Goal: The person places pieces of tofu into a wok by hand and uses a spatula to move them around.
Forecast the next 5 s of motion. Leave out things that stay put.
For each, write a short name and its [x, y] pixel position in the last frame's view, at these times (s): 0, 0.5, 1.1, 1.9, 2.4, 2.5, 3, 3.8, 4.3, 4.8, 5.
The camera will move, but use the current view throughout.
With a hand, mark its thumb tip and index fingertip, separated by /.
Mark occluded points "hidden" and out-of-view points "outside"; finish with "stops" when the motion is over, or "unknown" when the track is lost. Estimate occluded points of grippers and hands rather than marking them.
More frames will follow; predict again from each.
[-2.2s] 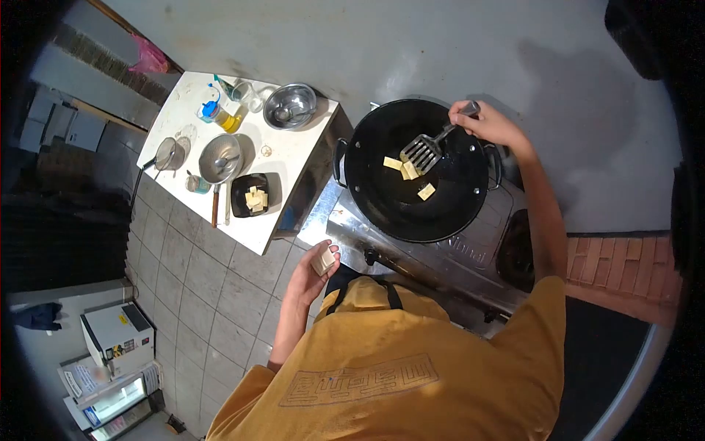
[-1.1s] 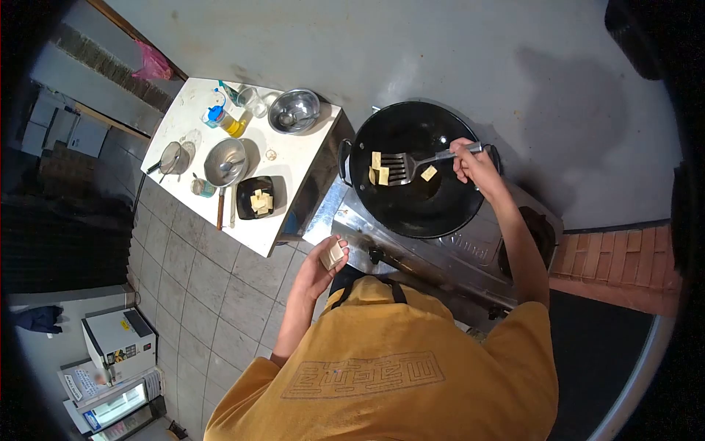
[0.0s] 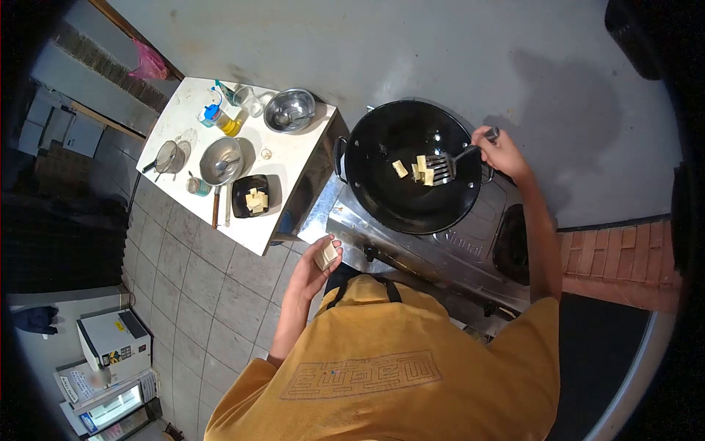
metal slotted spatula: [457, 158] [423, 161] [412, 153] [430, 195] [431, 212] [430, 213] [424, 222] [421, 229] stops
bunch of golden fried tofu pieces: [421, 170] [385, 166] [372, 157] [386, 189] [395, 198] [396, 198] [395, 198] [397, 204] stops
large stack of white tofu slices: [325, 256] [324, 257] [322, 257] [327, 254] [332, 251] [332, 250] [324, 241] [325, 248] stops
left hand: [321, 240]/[333, 238] [319, 242]/[331, 240] [318, 242]/[330, 239] [324, 238]/[335, 236] [331, 237]/[341, 235] [331, 235]/[341, 233] [323, 226]/[333, 224] [324, 232]/[332, 230] stops
right hand: [477, 135]/[477, 144] [456, 146]/[451, 152] [444, 141]/[440, 148] [470, 194]/[462, 201] [467, 232]/[459, 236] [463, 237]/[455, 241] [443, 259]/[441, 262] [430, 274]/[431, 272] [434, 271]/[435, 269] unknown

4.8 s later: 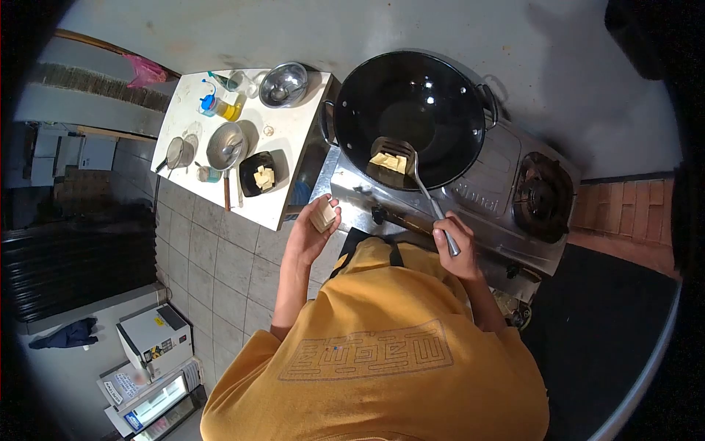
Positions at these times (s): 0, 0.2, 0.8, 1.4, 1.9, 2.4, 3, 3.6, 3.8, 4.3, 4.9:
metal slotted spatula: [420, 185] [421, 185] [422, 185] [437, 187] [445, 185] [420, 183] [418, 182] [417, 189] [412, 193] [397, 192] [396, 195]
bunch of golden fried tofu pieces: [389, 161] [389, 162] [390, 162] [404, 168] [409, 171] [385, 165] [397, 160] [390, 165] [383, 169] [362, 166] [362, 171]
large stack of white tofu slices: [323, 217] [323, 218] [325, 219] [327, 218] [326, 218] [316, 219] [323, 227] [320, 224] [320, 213] [307, 230] [297, 235]

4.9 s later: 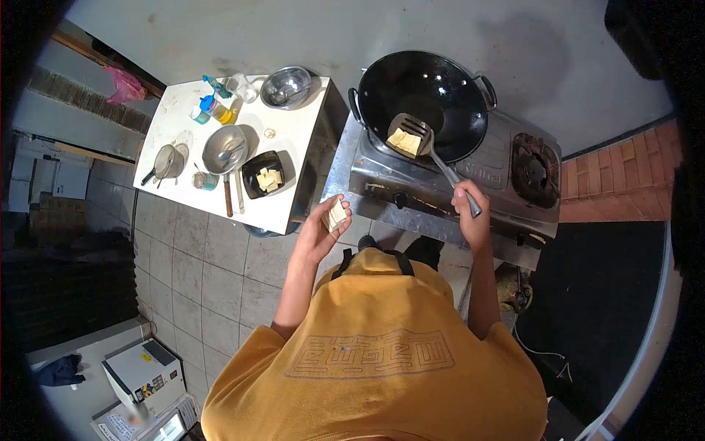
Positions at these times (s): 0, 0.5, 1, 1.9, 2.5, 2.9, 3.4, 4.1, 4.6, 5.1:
metal slotted spatula: [437, 160] [441, 159] [438, 156] [459, 157] [473, 151] [483, 145] [490, 137] [459, 142] [443, 144] [455, 150]
bunch of golden fried tofu pieces: [404, 141] [408, 142] [406, 138] [429, 145] [442, 148] [449, 146] [458, 142] [422, 142] [406, 134] [419, 140]
large stack of white tofu slices: [334, 216] [353, 202] [351, 201] [358, 194] [346, 205] [363, 207] [381, 198] [342, 203] [327, 193] [336, 192]
left hand: [330, 200]/[343, 198] [350, 186]/[362, 185] [349, 184]/[361, 183] [356, 180]/[366, 179] [338, 191]/[348, 185] [354, 194]/[364, 187] [371, 186]/[380, 180] [332, 188]/[341, 182] [318, 178]/[328, 171] [327, 178]/[337, 172]
right hand: [460, 188]/[457, 197] [464, 187]/[463, 193] [458, 187]/[457, 192] [483, 185]/[484, 187] [504, 171]/[506, 174] [515, 162]/[516, 163] [523, 149]/[524, 151] [491, 158]/[492, 165] [471, 168]/[469, 174] [484, 172]/[483, 179]

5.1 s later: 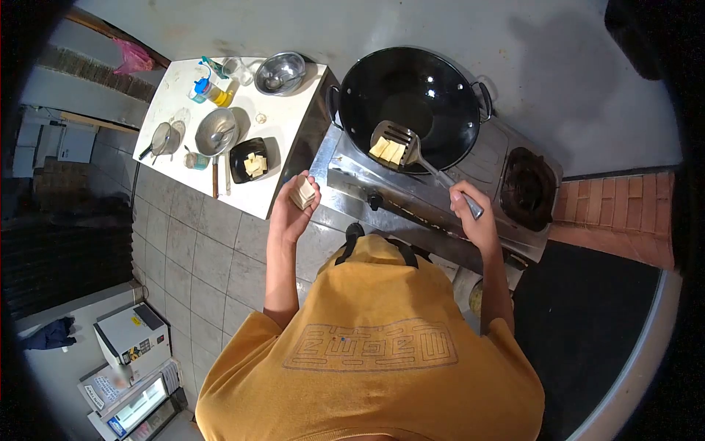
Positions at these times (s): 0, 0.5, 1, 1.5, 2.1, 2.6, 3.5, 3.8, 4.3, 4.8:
right hand: [454, 193]/[454, 199] [451, 203]/[450, 207] [446, 213]/[445, 216] [440, 206]/[438, 212] [454, 173]/[448, 177] [464, 169]/[457, 174] [462, 175]/[456, 184] [451, 193]/[446, 203] [451, 210]/[449, 216] [449, 203]/[446, 208]

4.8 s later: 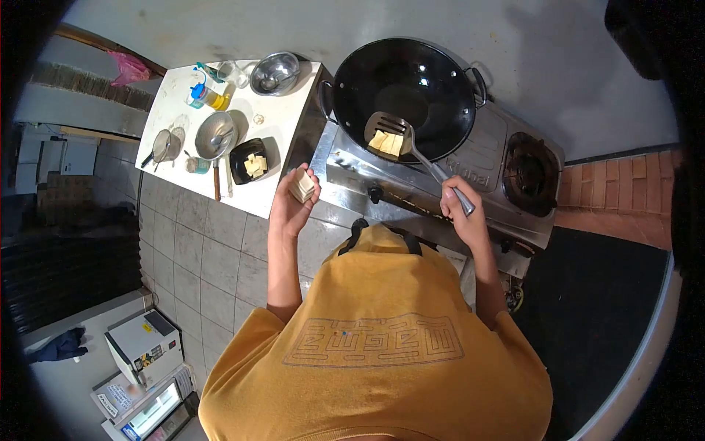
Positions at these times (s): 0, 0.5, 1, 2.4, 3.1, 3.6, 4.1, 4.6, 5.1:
metal slotted spatula: [421, 158] [421, 152] [426, 147] [255, 158] [280, 102] [275, 79] stops
bunch of golden fried tofu pieces: [387, 142] [387, 141] [391, 137] [257, 163] stops
large stack of white tofu slices: [302, 186] [296, 194] [295, 193] [235, 254] [246, 208] [237, 243] [229, 212] [253, 193] [268, 182]
small bunch of white tofu slices: hidden hidden hidden hidden hidden hidden hidden [280, 190] [301, 181]
left hand: [295, 172]/[306, 166] [287, 180]/[299, 172] [286, 180]/[298, 172] [225, 247]/[233, 238] [244, 201]/[253, 193] [236, 237]/[242, 231] [229, 206]/[235, 199] [262, 186]/[265, 177] [278, 175]/[282, 169]
right hand: [447, 190]/[444, 196] [453, 172]/[448, 182] [467, 159]/[460, 165] [253, 172]/[253, 170] [273, 102]/[273, 104] [268, 81]/[273, 79] [249, 131]/[252, 125] [271, 184]/[275, 179] [290, 175]/[292, 168]

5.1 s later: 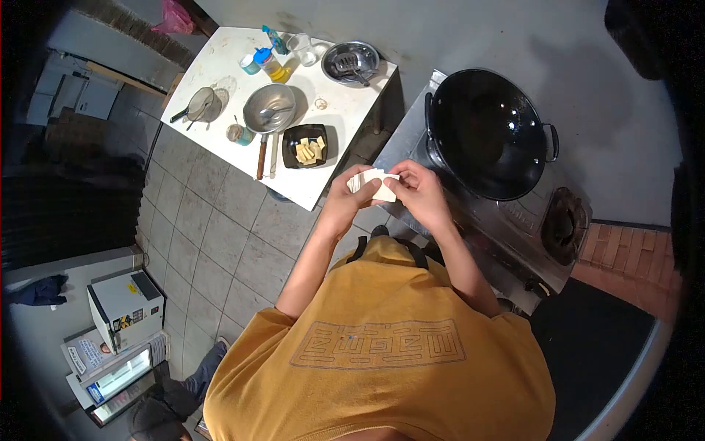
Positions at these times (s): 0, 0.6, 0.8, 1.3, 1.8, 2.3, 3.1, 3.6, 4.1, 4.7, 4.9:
metal slotted spatula: [354, 72] [354, 72] [354, 72] [354, 72] [354, 72] [354, 72] [354, 72] [353, 71] [338, 45] [545, 149] [541, 158]
large stack of white tofu slices: [362, 182] [381, 182] [386, 186] [380, 196] [368, 198] [350, 202] [273, 132] [267, 119] [289, 128] [350, 152] [369, 175]
small bunch of white tofu slices: [387, 189] [404, 191] [407, 195] [459, 171] [482, 143] stops
left hand: [378, 178]/[380, 173] [399, 181]/[403, 176] [405, 186]/[408, 180] [390, 183]/[400, 184] [375, 185]/[384, 185] [353, 192]/[359, 186] [279, 134]/[289, 123] [268, 114]/[280, 110] [289, 117]/[302, 121] [349, 140]/[362, 142] [366, 164]/[378, 163]
right hand: [388, 182]/[390, 175] [408, 182]/[406, 181] [409, 188]/[406, 188] [465, 169]/[460, 170] [512, 130]/[516, 125] [464, 215]/[464, 209] [352, 91]/[368, 90] [356, 74]/[358, 74] [335, 57]/[338, 51] [569, 149]/[569, 158] [557, 139]/[562, 146]

